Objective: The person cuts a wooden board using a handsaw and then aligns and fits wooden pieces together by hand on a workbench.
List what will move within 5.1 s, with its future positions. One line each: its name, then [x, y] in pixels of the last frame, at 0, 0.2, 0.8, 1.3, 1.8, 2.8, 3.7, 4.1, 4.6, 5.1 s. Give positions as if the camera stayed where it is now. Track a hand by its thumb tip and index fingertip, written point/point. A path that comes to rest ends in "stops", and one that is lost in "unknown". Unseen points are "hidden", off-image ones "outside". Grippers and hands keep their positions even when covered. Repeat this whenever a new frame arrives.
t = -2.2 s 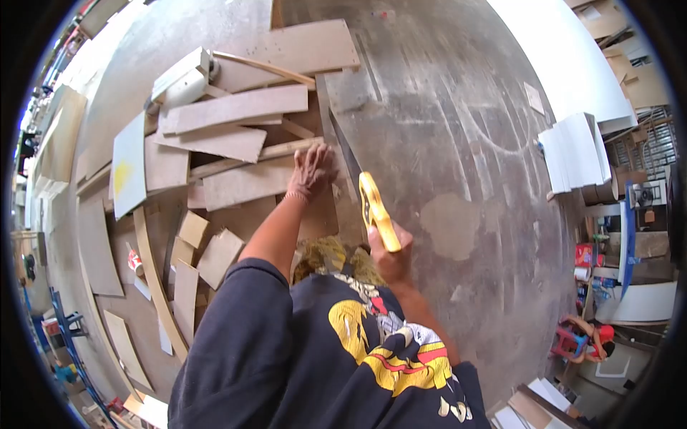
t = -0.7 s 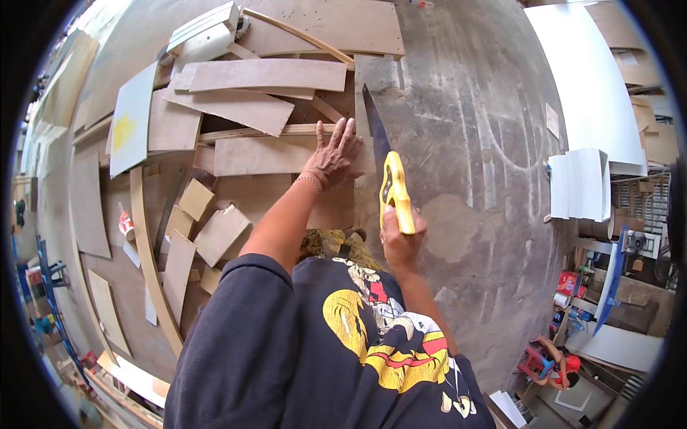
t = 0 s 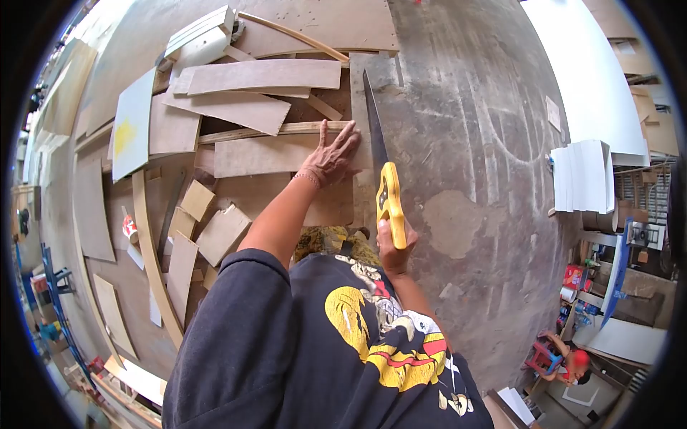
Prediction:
handsaw with yellow handle: [388, 173] [389, 175] [390, 173] [394, 191] [407, 211] [388, 187] [379, 201] [391, 225] [374, 170] [379, 205]
right hand: [382, 221]/[382, 220] [384, 227]/[384, 226] [386, 222]/[386, 222] [392, 242]/[391, 239] [409, 264]/[407, 263] [386, 234]/[389, 241] [373, 252]/[374, 249] [386, 282]/[386, 275] [369, 215]/[376, 218] [378, 259]/[383, 262]

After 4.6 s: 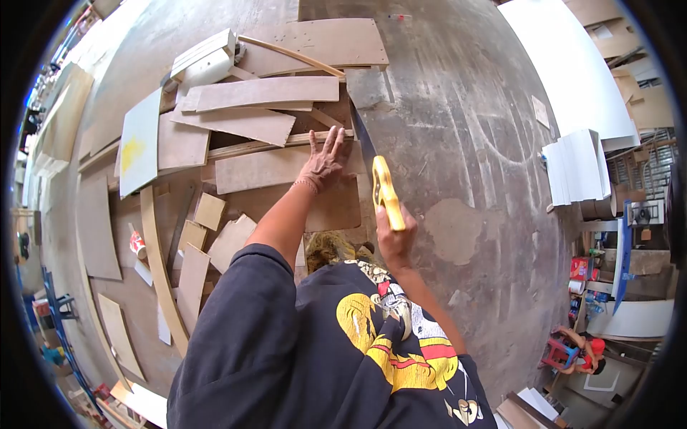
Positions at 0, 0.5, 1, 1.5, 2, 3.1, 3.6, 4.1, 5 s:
handsaw with yellow handle: [379, 166] [388, 192] [373, 160] [382, 179] [385, 186] [392, 175] [387, 195] [404, 208] [385, 176]
right hand: [379, 207]/[384, 210] [393, 242]/[397, 245] [369, 197]/[374, 201] [383, 225]/[385, 228] [387, 234]/[389, 232] [395, 219]/[392, 218] [387, 246]/[388, 242] [410, 263]/[408, 259] [386, 220]/[388, 219]

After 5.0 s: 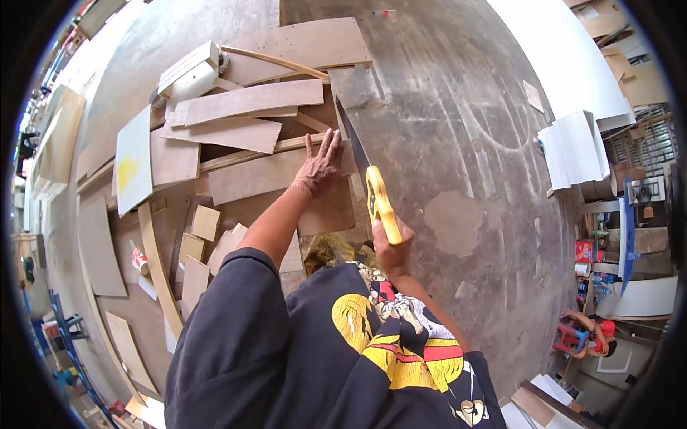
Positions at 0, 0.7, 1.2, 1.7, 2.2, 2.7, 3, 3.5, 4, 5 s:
handsaw with yellow handle: [372, 176] [374, 163] [380, 187] [383, 182] [380, 201] [380, 211] [392, 202] [386, 187] [378, 190] [357, 136]
right hand: [377, 220]/[379, 218] [377, 205]/[378, 207] [385, 232]/[384, 231] [386, 225]/[383, 227] [382, 250]/[382, 248] [382, 258]/[380, 256] [400, 251]/[398, 253] [390, 235]/[391, 243] [381, 242]/[381, 235] [364, 167]/[366, 175]

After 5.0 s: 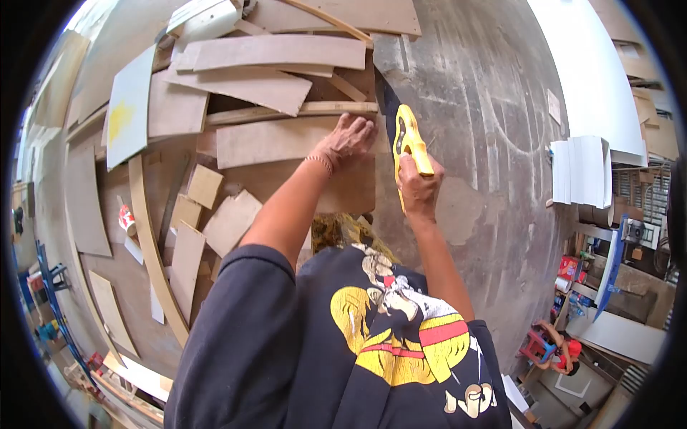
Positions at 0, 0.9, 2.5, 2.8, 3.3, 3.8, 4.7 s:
handsaw with yellow handle: [404, 119] [404, 142] [437, 151] [427, 152] [436, 190] [436, 199] [438, 149]
right hand: [406, 156]/[405, 164] [402, 193]/[403, 194] [441, 180]/[437, 183] [424, 195]/[421, 201] [426, 240]/[425, 243] [429, 252]/[427, 250] [442, 183]/[443, 199]

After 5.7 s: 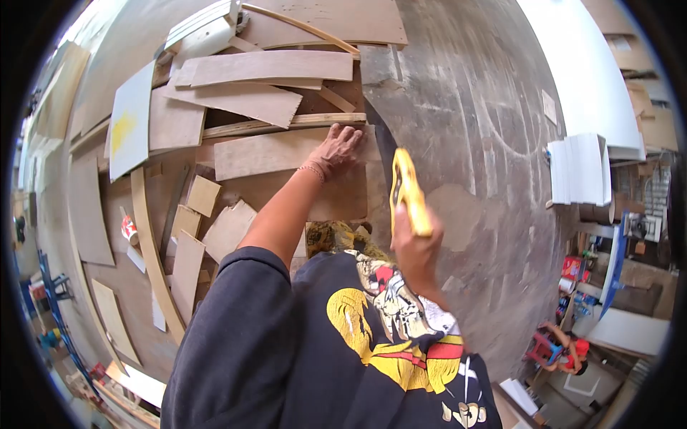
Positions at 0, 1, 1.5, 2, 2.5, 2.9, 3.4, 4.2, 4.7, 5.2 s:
handsaw with yellow handle: [400, 161] [395, 148] [410, 170] [415, 212] [409, 177] [410, 168] [405, 175] [415, 185] [418, 180] [428, 183]
right hand: [397, 205]/[401, 211] [396, 183]/[402, 199] [406, 218]/[409, 224] [414, 259]/[417, 267] [409, 219]/[409, 224] [406, 207]/[411, 216] [399, 219]/[406, 226] [409, 233]/[406, 231] [408, 231]/[407, 228] [419, 228]/[417, 227]

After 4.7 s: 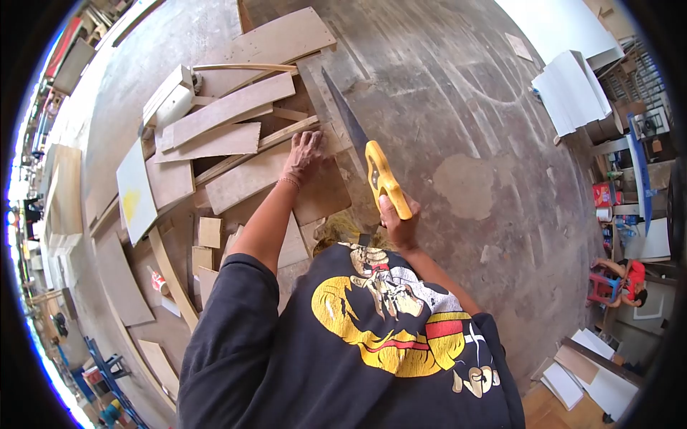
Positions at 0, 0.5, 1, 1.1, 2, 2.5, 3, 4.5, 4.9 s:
handsaw with yellow handle: [371, 150] [383, 149] [391, 141] [389, 143] [385, 151] [393, 139] [377, 139] [353, 143] [338, 124]
rectangular wooden board: [259, 173] [259, 173] [259, 173] [259, 173] [281, 180] [271, 172] [267, 164] stops
left hand: [330, 156]/[324, 135] [331, 153]/[324, 134] [321, 156]/[307, 132] [321, 156]/[308, 131] [331, 159]/[325, 143] [323, 145]/[319, 128] [314, 134]/[315, 116] stops
right hand: [381, 199]/[381, 197] [391, 193]/[390, 193] [397, 186]/[396, 186] [393, 185]/[393, 183] [394, 187]/[388, 192] [403, 190]/[401, 187] [392, 190]/[390, 187] [366, 186]/[370, 185] [356, 166]/[363, 171]

